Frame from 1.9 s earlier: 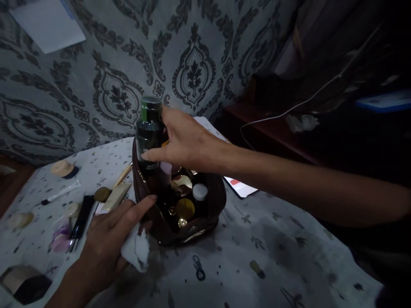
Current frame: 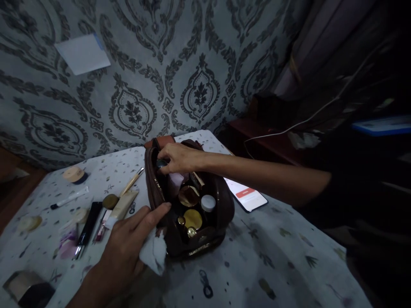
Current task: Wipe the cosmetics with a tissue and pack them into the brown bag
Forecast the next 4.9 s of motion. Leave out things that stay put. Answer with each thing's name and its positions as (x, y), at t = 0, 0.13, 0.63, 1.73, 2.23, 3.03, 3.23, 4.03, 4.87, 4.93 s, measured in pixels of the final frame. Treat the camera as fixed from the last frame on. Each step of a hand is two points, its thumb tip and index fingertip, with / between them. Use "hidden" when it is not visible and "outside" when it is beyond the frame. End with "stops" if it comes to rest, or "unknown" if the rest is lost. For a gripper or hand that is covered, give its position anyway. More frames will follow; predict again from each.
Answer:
white tissue: (154, 252) (153, 251) (117, 256) (51, 265) (83, 287) (107, 265) (91, 254) (77, 290) outside outside
black cosmetic tube with silver cap: (89, 227) (89, 227) (89, 227) (84, 224) (99, 241) outside (103, 300) (94, 284) outside outside
left hand: (156, 231)/(168, 203) (155, 231)/(170, 203) (123, 247)/(132, 219) (76, 252)/(84, 228) (85, 291)/(84, 252) (110, 260)/(118, 232) (99, 246)/(108, 224) (70, 250)/(102, 238) (89, 281)/outside (85, 304)/outside
right hand: (161, 171)/(164, 171) (159, 172)/(163, 170) (157, 166)/(154, 169) (92, 295)/(98, 287) (93, 296)/(98, 256) (90, 307)/(96, 293) outside/(87, 290) outside/(93, 303) outside/(95, 281) outside/(98, 284)

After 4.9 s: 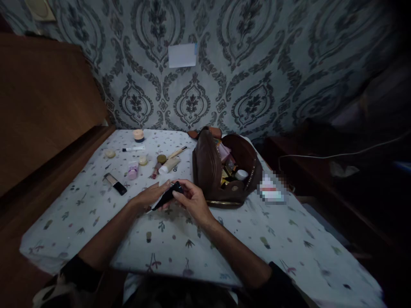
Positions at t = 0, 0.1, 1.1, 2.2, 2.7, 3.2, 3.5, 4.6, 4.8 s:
white tissue: (156, 204) (156, 204) (170, 196) (195, 194) (197, 181) (209, 194) (180, 195) (151, 180) (161, 182)
black cosmetic tube with silver cap: (167, 197) (167, 197) (180, 196) (278, 161) (291, 153) (233, 195) (209, 194) (173, 191) (178, 187)
left hand: (172, 180)/(168, 204) (173, 186)/(168, 204) (185, 207)/(182, 200) (206, 193)/(215, 182) (204, 172)/(207, 155) (196, 189)/(226, 172) (183, 184)/(194, 177) (142, 165)/(158, 165) (165, 176)/(172, 176)
right hand: (172, 192)/(172, 184) (172, 193)/(175, 185) (179, 192)/(181, 198) (295, 159)/(304, 148) (290, 153)/(306, 144) (248, 196)/(263, 180) (232, 204)/(247, 189) (170, 191)/(167, 190) (174, 187)/(170, 183)

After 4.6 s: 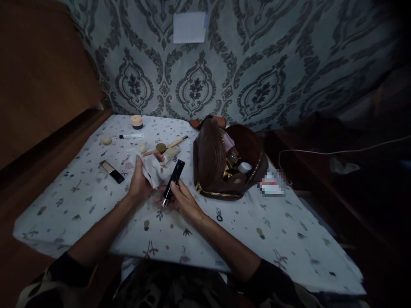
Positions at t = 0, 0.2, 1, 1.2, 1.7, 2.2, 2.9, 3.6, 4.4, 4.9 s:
white tissue: (151, 169) (162, 171) (179, 182) (175, 181) (157, 170) (168, 175) (164, 173) (162, 176) (168, 188) (165, 185)
black cosmetic tube with silver cap: (173, 181) (179, 177) (183, 169) (178, 170) (164, 185) (172, 174) (169, 184) (168, 183) (184, 167) (185, 181)
left hand: (141, 153)/(158, 154) (166, 166)/(173, 166) (183, 187)/(173, 182) (181, 183)/(170, 180) (164, 165)/(156, 164) (178, 178)/(171, 168) (167, 167)/(165, 169) (165, 164)/(167, 168) (176, 180)/(176, 184) (174, 177)/(171, 180)
right hand: (171, 181)/(167, 180) (175, 178)/(171, 173) (171, 192)/(168, 184) (170, 196)/(169, 183) (164, 203)/(173, 171) (171, 193)/(179, 189) (170, 188)/(166, 194) (168, 194)/(171, 190) (179, 182)/(175, 177) (182, 181)/(178, 179)

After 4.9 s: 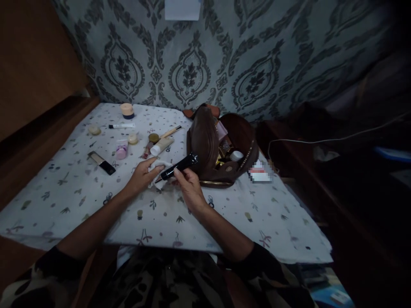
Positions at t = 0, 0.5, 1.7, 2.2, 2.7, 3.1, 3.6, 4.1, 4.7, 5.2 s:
white tissue: (157, 175) (163, 172) (159, 170) (158, 156) (155, 166) (162, 172) (162, 171) (168, 185) (221, 176) (199, 193)
black cosmetic tube with silver cap: (177, 169) (167, 181) (165, 176) (166, 165) (161, 173) (167, 167) (179, 171) (214, 169) (298, 118) (228, 122)
left hand: (166, 166)/(163, 170) (171, 171)/(173, 167) (170, 171)/(171, 163) (161, 160)/(160, 149) (159, 154)/(149, 149) (168, 172)/(168, 169) (170, 173)/(171, 176) (178, 180)/(176, 182) (207, 170)/(233, 162) (189, 186)/(205, 184)
right hand: (174, 169)/(171, 169) (164, 179)/(163, 182) (156, 188)/(159, 187) (159, 184)/(162, 178) (163, 192)/(160, 183) (165, 183)/(165, 180) (177, 170)/(178, 162) (228, 166)/(220, 158) (315, 113)/(302, 101) (228, 124)/(224, 120)

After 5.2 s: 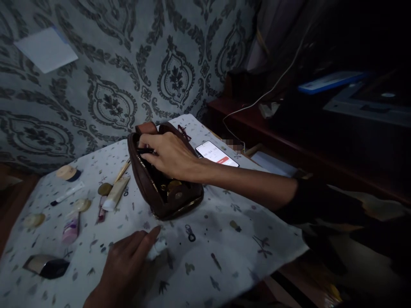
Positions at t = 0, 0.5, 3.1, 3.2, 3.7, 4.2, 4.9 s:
white tissue: (157, 249) (133, 261) (106, 256) (104, 257) (91, 267) (100, 245) (115, 239)
beige foundation bottle with black cap: (47, 266) (47, 266) (123, 243) (122, 244) (119, 253) (122, 247) (131, 223)
left hand: (141, 247)/(159, 231) (124, 263)/(138, 242) (114, 250)/(112, 243) (114, 249)/(110, 251) (106, 252)/(113, 245) (98, 250)/(121, 215) (126, 247)/(125, 217)

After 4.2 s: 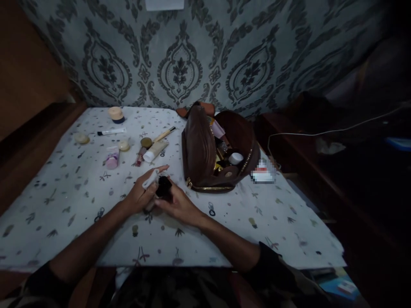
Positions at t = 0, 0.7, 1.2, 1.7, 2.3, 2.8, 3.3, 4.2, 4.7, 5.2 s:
white tissue: (151, 181) (159, 183) (153, 196) (153, 196) (152, 196) (177, 168) (198, 145) (200, 144) hidden hidden
beige foundation bottle with black cap: (160, 191) (174, 177) (172, 177) (161, 184) (186, 180) (274, 116) (270, 124) (252, 138) (244, 143) (237, 147)
left hand: (157, 182)/(166, 167) (169, 192)/(170, 171) (166, 186)/(171, 186) unknown
right hand: (153, 200)/(153, 181) (167, 180)/(176, 173) (176, 171)/(177, 158) (163, 184)/(167, 164) (188, 184)/(194, 162) (267, 122)/(282, 97) (258, 129)/(256, 107) (247, 148)/(244, 135) (243, 151)/(245, 149) (240, 156)/(233, 148)

